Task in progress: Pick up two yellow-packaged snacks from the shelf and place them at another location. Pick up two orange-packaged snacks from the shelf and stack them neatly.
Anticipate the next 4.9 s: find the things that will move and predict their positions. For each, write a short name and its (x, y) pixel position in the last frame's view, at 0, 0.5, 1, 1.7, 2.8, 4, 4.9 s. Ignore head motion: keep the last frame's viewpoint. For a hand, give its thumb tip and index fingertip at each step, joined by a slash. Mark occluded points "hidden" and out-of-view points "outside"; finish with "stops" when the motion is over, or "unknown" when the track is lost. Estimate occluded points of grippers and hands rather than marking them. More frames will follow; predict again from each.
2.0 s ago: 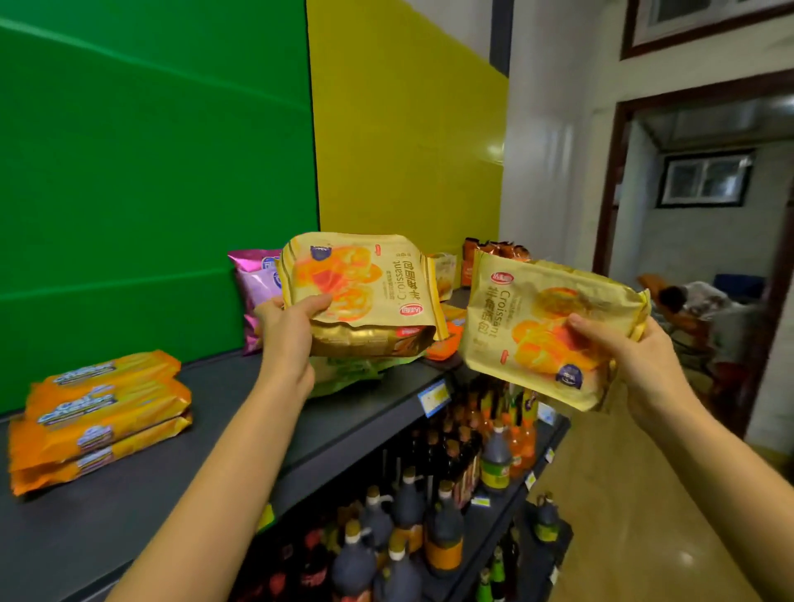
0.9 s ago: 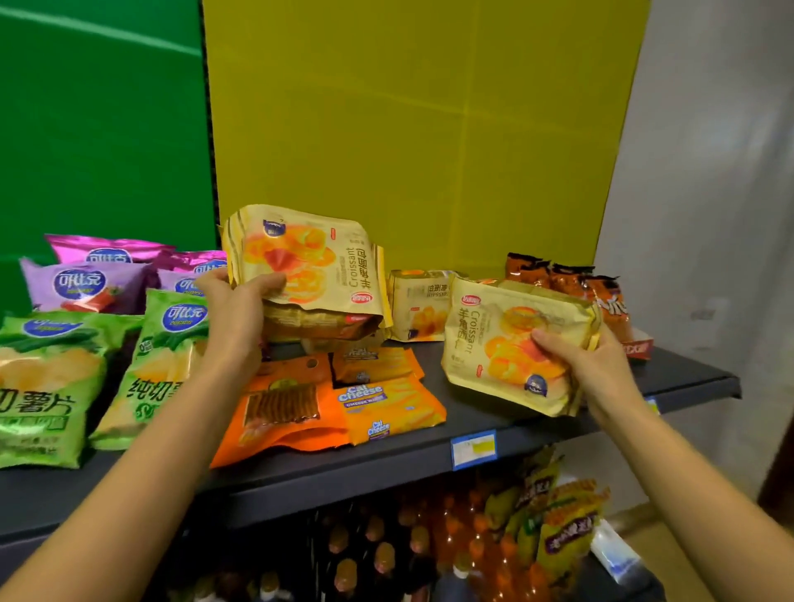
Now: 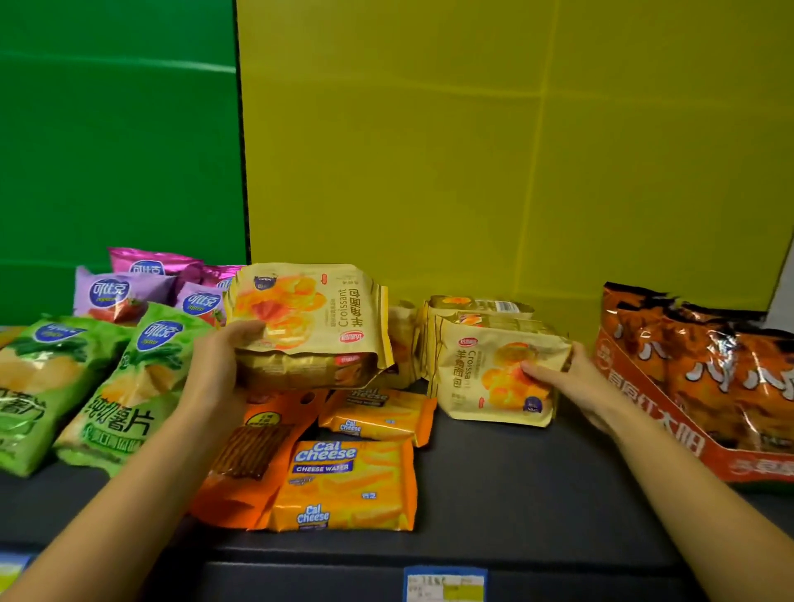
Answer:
yellow croissant pack: (308, 323) (285, 347) (295, 357) (315, 328) (367, 365) (372, 368) (372, 368)
orange Cal Cheese wafer pack: (378, 416) (378, 416) (356, 427) (427, 377) (523, 424) (526, 427) (72, 416)
orange Cal Cheese wafer pack: (341, 485) (341, 485) (341, 485) (341, 485) (341, 485) (376, 496) outside
left hand: (267, 323)/(275, 322) (246, 346)/(259, 338) (258, 357)/(255, 346) (278, 335)/(253, 329) (341, 386)/(309, 356) (390, 478)/(316, 413) outside
right hand: (515, 372)/(553, 344) (424, 391)/(447, 430) (345, 404)/(397, 399) (427, 375)/(455, 361) (525, 426)/(543, 401) (526, 430)/(539, 396) (82, 413)/(207, 349)

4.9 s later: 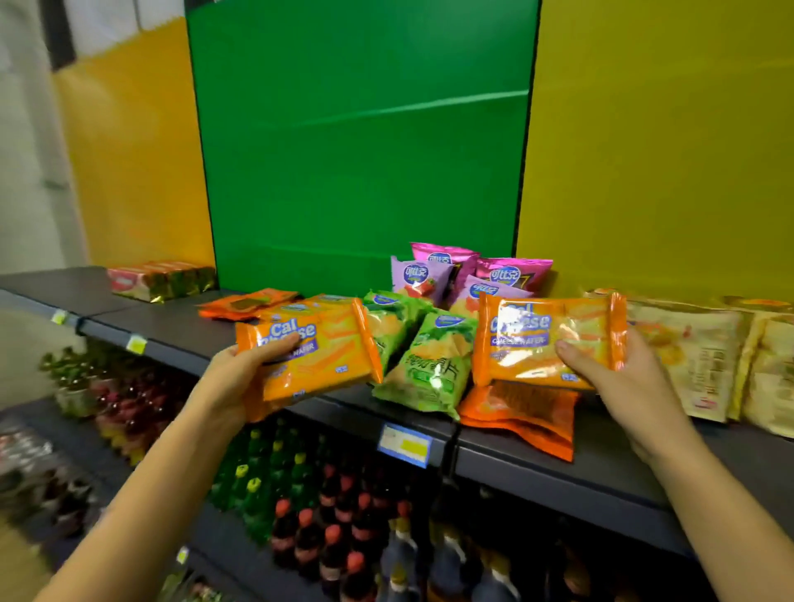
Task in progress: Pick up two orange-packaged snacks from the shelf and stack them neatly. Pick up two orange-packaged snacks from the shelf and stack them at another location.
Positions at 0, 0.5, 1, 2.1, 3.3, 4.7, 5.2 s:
orange Cal Cheese wafer pack: (548, 340) (349, 289) (348, 250) (338, 292) stops
orange Cal Cheese wafer pack: (310, 353) (166, 342) (261, 296) (322, 315) (293, 300) stops
orange spicy strip packet: (521, 410) (521, 410) (521, 410) (521, 410) (521, 410) (602, 424) (506, 360)
orange spicy strip packet: hidden hidden hidden hidden hidden (533, 480) (427, 363)
left hand: (302, 341)/(302, 339) (154, 323)/(154, 329) (250, 283)/(250, 285) (302, 295)/(311, 297) (291, 300)/(306, 312) (539, 400)/(529, 394) (440, 354)/(443, 328)
right hand: (551, 340)/(569, 315) (334, 283)/(368, 279) (338, 244)/(356, 245) (346, 283)/(341, 294) (434, 325)/(414, 311) (641, 428)/(643, 432) (560, 367)/(543, 358)

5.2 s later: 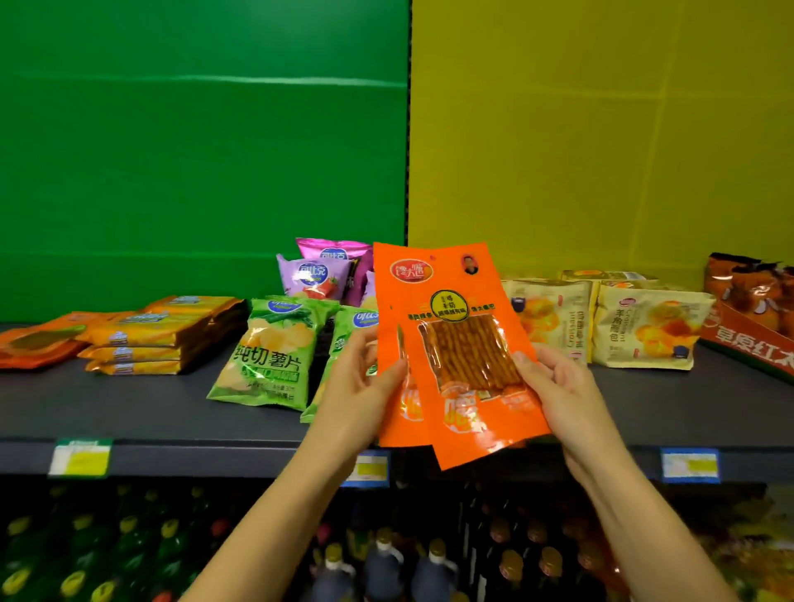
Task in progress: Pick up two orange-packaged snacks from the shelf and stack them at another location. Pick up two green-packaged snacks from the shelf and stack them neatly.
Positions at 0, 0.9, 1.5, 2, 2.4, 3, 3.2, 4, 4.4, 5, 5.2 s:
orange Cal Cheese wafer pack: (143, 328) (143, 328) (143, 328) (143, 328) (143, 328) (143, 328) (143, 328) (172, 334) (174, 338) (148, 333) (148, 333)
orange spicy strip packet: (465, 353) (88, 304) (77, 260) (70, 326) stops
orange spicy strip packet: (397, 372) outside outside (30, 351) (25, 350) (14, 351) outside hidden hidden hidden hidden
left hand: (402, 360)/(406, 331) outside outside outside/(13, 336) (6, 330)/(19, 330) outside/(11, 321) outside (113, 326)/(101, 316) (113, 320)/(113, 325) (182, 291)/(180, 280) (251, 313)/(246, 300)
right hand: (515, 349)/(498, 344) (112, 303)/(101, 303) (95, 265)/(74, 272) (70, 316)/(75, 322) (56, 326)/(79, 326) (44, 320)/(72, 316) (56, 327)/(63, 309) (217, 323)/(216, 304) (169, 327)/(188, 326) (252, 283)/(261, 261) (344, 302)/(378, 274)

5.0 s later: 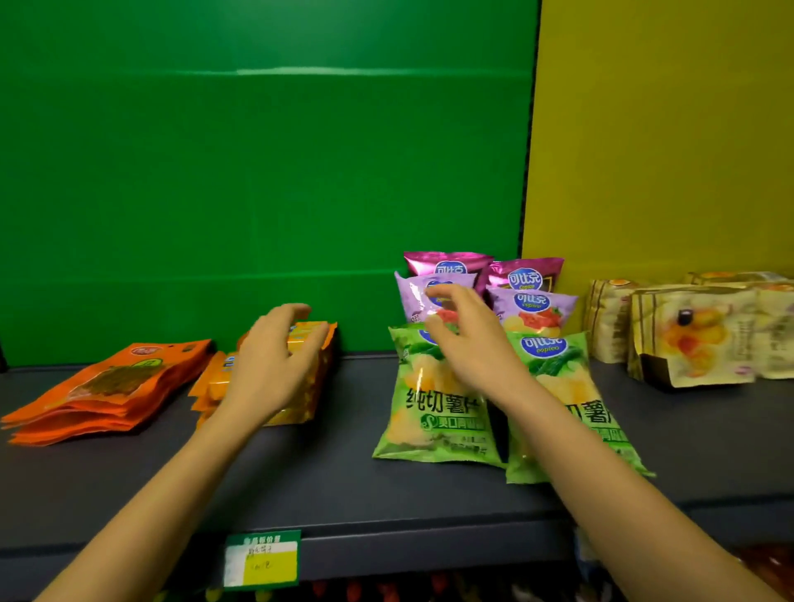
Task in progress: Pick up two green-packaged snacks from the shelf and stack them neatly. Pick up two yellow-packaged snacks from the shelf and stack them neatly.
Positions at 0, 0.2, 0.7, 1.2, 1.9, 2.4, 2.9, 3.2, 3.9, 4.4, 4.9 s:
green potato chip bag: (437, 397) (437, 397) (441, 376) (429, 359) (452, 356) (452, 361) (457, 360) (457, 359) (420, 373) stops
green potato chip bag: (573, 403) (573, 403) (551, 394) (534, 358) (558, 349) (568, 363) (579, 350) (577, 350) (591, 367) stops
left hand: (329, 329)/(310, 313) (434, 353)/(387, 332) (477, 396)/(442, 363) (463, 377)/(419, 339) (496, 368)/(477, 349) (481, 374)/(440, 354) (478, 368)/(455, 364) (480, 363)/(463, 368) (638, 356)/(605, 342) (733, 373)/(674, 337) (691, 328)/(618, 319)
right hand: (424, 314)/(421, 287) (533, 331)/(556, 294) (551, 402)/(551, 369) (530, 372)/(548, 329) (553, 361)/(561, 329) (562, 356)/(583, 319) (570, 342)/(598, 311) (565, 343)/(601, 313) (755, 346)/(742, 332) outside outside

